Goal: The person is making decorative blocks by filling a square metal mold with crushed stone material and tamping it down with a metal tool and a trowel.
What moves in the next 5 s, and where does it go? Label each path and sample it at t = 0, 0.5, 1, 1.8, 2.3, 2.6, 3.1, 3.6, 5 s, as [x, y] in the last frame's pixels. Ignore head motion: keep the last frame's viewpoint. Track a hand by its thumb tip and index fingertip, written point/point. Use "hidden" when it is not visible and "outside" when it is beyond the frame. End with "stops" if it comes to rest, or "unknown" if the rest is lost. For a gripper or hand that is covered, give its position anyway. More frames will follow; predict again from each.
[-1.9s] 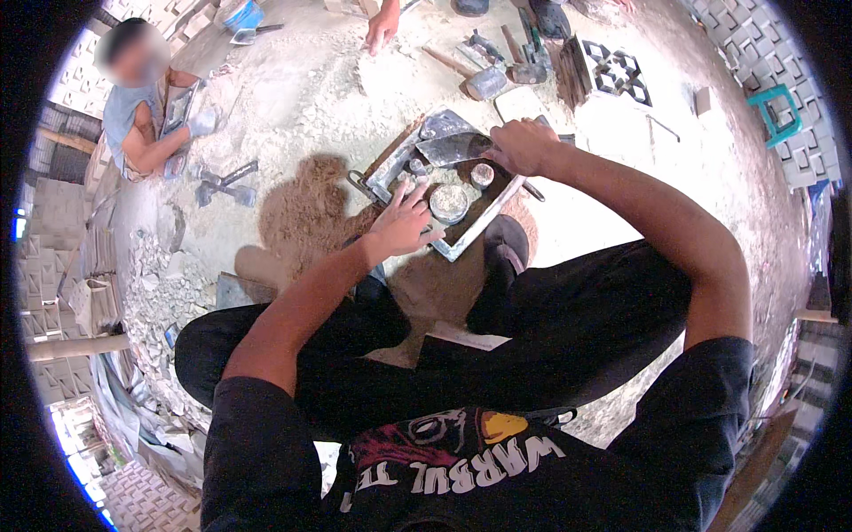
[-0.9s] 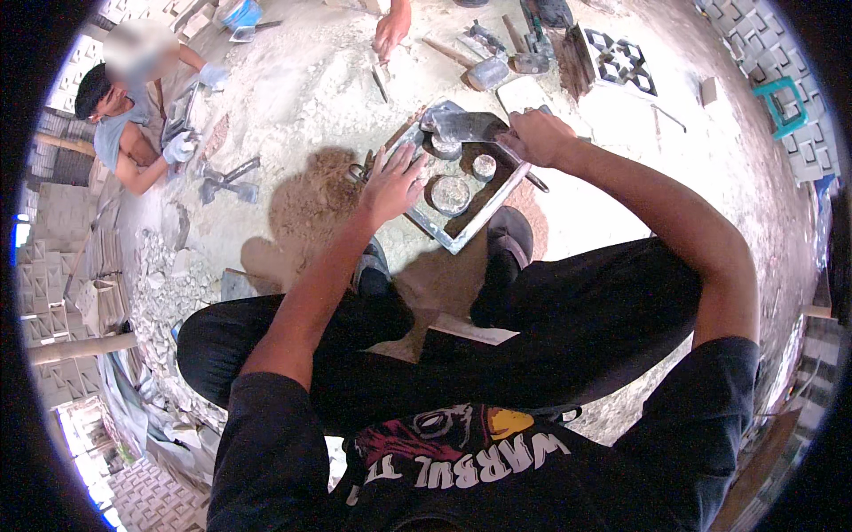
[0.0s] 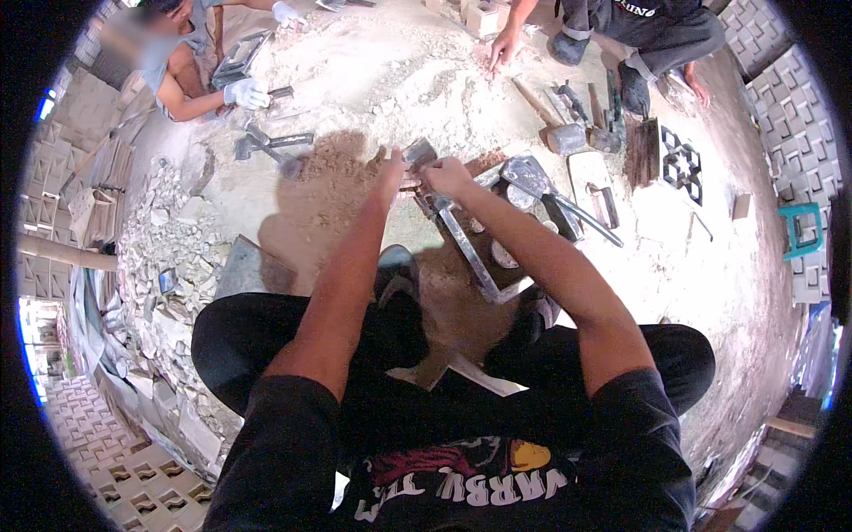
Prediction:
short-handled metal trowel: [421, 157] [415, 193] stops
metal tamping tool: [559, 199] [564, 200] [573, 182] [572, 265] [568, 221] [581, 205] [589, 221] [535, 262] [467, 166]
left hand: [391, 146]/[405, 159] [481, 184]/[474, 167] [484, 251]/[480, 240] [524, 181]/[531, 180] [491, 199]/[496, 186] [491, 209]/[491, 193] [492, 217]/[490, 201] [483, 227]/[481, 211] [413, 162]/[410, 151]
right hand: [421, 167]/[430, 179] [567, 207]/[579, 185] [582, 201]/[600, 213] [589, 261]/[584, 267] [542, 208]/[552, 216] [568, 183]/[562, 211] [566, 201]/[560, 227] [513, 241]/[511, 255] [451, 144]/[464, 157]

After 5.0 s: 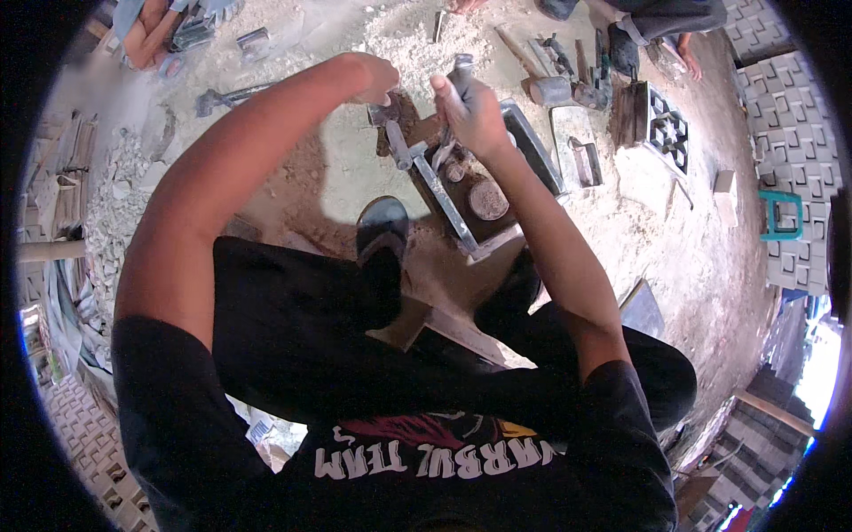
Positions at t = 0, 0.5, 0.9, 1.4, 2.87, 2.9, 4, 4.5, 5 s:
metal tamping tool: [454, 106] [470, 106] [474, 122] [486, 126] [480, 165] [479, 176] [470, 124] [501, 104] [509, 88]
left hand: [385, 104]/[382, 93] [394, 111]/[388, 100] [407, 131]/[405, 120] [396, 137]/[390, 124] [410, 140]/[417, 140] [409, 139]/[414, 139] [382, 115]/[389, 104] [392, 115]/[397, 108] [394, 127]/[406, 111]
right hand: [432, 83]/[445, 98] [449, 77]/[454, 106] [450, 90]/[447, 118] [480, 101]/[477, 114] [454, 171]/[450, 171] [451, 174]/[446, 174] [464, 66]/[458, 106] [500, 40]/[490, 84] [507, 34]/[505, 70]

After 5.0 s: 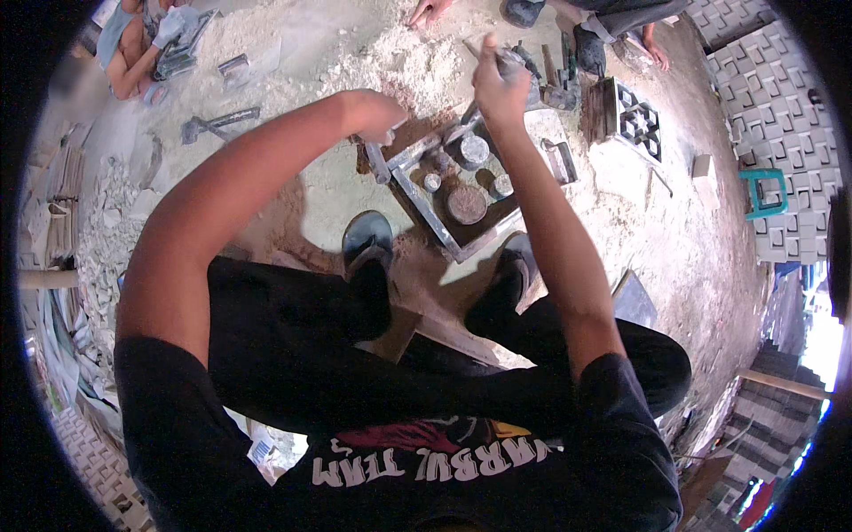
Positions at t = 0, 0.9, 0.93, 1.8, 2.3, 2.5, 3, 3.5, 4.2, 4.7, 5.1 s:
metal tamping tool: [485, 96] [510, 118] [512, 117] [526, 132] [546, 137] [557, 156] [559, 170] [556, 175] [528, 185] [525, 157] [529, 179]
left hand: [379, 141]/[389, 125] [386, 144]/[389, 135] [386, 144]/[389, 135] [412, 156]/[414, 144] [451, 137]/[467, 133] [470, 127]/[476, 129] [467, 125]/[484, 131] [457, 135]/[462, 134] [432, 165]/[437, 147] [427, 158]/[429, 147] [419, 156]/[423, 145]
right hand: [480, 45]/[479, 80] [503, 93]/[507, 93] [505, 91]/[509, 90] [531, 111]/[531, 108] [555, 99]/[550, 117] [555, 120]/[552, 137] [559, 139]/[550, 158] [556, 139]/[551, 164] [512, 160]/[507, 175] [511, 141]/[509, 157] [507, 167]/[500, 170]

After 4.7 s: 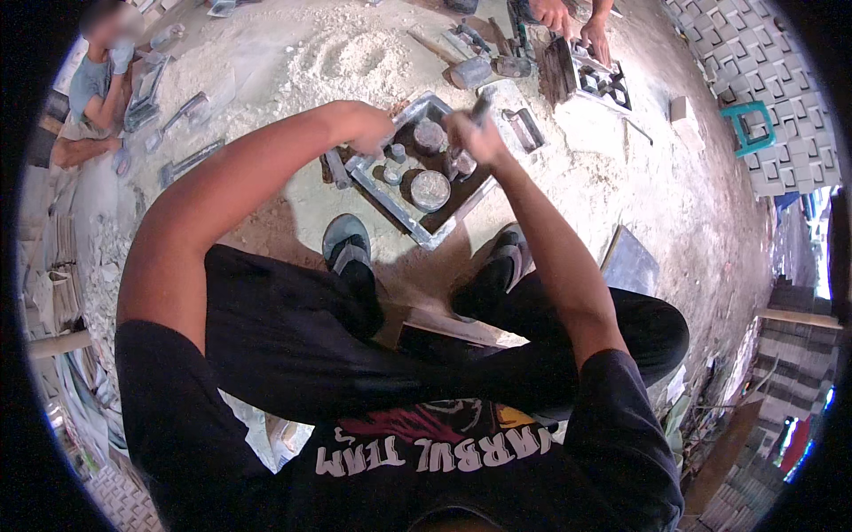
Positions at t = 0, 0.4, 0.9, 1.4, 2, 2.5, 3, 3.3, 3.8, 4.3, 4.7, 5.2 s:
metal tamping tool: [470, 130] [474, 151] [455, 169] [445, 189] [462, 182] [487, 171] [474, 136] [449, 122] [419, 107] [456, 123] [463, 127] [445, 127]
left hand: [376, 154]/[377, 143] [367, 154]/[370, 143] [395, 147]/[391, 133] [392, 144]/[388, 129] [392, 141]/[388, 125] [392, 143]/[387, 126] [383, 149]/[382, 134] [375, 150]/[370, 134] [365, 152]/[361, 136] [374, 159]/[370, 147] [383, 164]/[375, 149] [369, 153]/[371, 144]
right hand: [452, 117]/[454, 134] [448, 144]/[444, 148] [437, 142]/[439, 157] [428, 150]/[433, 187] [447, 139]/[456, 179] [505, 116]/[499, 143] [481, 83]/[476, 113] [445, 71]/[446, 102] [397, 56]/[407, 85] [452, 84]/[452, 109] [454, 90]/[462, 118] [424, 88]/[426, 116]

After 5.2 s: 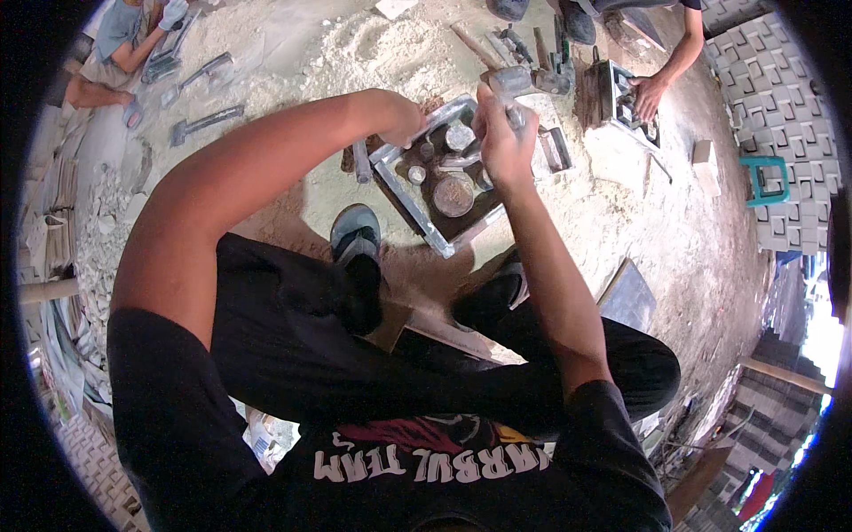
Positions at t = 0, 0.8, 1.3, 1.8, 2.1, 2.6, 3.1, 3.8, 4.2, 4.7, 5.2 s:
metal tamping tool: [490, 138] [456, 129] [474, 136] [477, 134] [494, 136] [507, 145] [505, 137] [514, 136] [513, 139] [511, 153] [518, 168]
left hand: [400, 146]/[403, 136] [380, 114]/[389, 113] [390, 123]/[392, 119] [393, 132]/[392, 118] [395, 131]/[390, 117] [406, 134]/[399, 119] [405, 138]/[396, 122] [407, 140]/[404, 125] [410, 135]/[405, 120] [417, 143]/[417, 134] [417, 147]/[417, 135]
right hand: [476, 93]/[472, 123] [444, 79]/[446, 116] [473, 87]/[471, 113] [477, 76]/[473, 116] [502, 78]/[497, 122] [530, 88]/[513, 124] [523, 76]/[521, 96] [531, 75]/[520, 98] [538, 70]/[521, 94] [514, 94]/[512, 144] [515, 124]/[515, 155]

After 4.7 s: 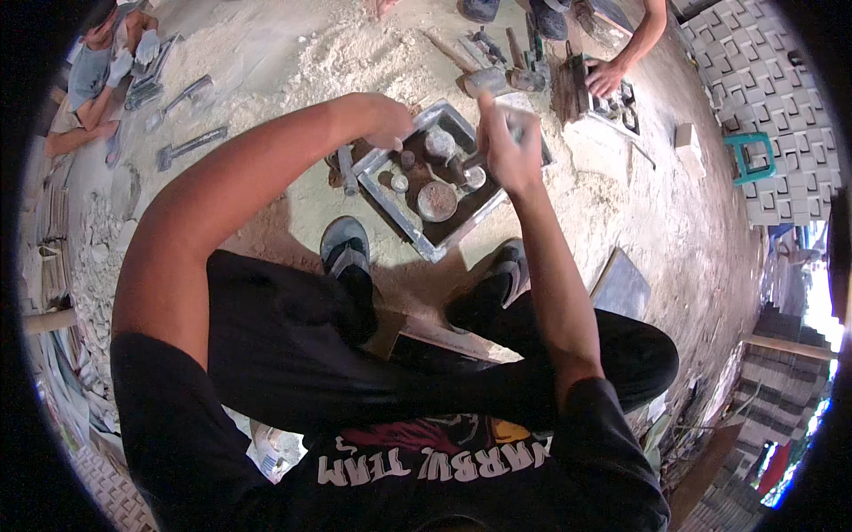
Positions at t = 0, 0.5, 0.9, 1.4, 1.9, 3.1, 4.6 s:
metal tamping tool: [485, 154] [493, 168] [492, 178] [454, 141] [428, 115] [429, 143] [413, 169]
left hand: [395, 154]/[395, 144] [396, 157]/[395, 145] [398, 155]/[394, 143] [375, 136]/[375, 129] [364, 141]/[369, 134] [376, 122]/[375, 116] [380, 133]/[375, 117]
right hand: [483, 97]/[486, 146] [487, 126]/[490, 156] [477, 134]/[482, 168] [434, 84]/[437, 122] [410, 60]/[418, 92] [412, 122]/[432, 146] [388, 147]/[396, 168]

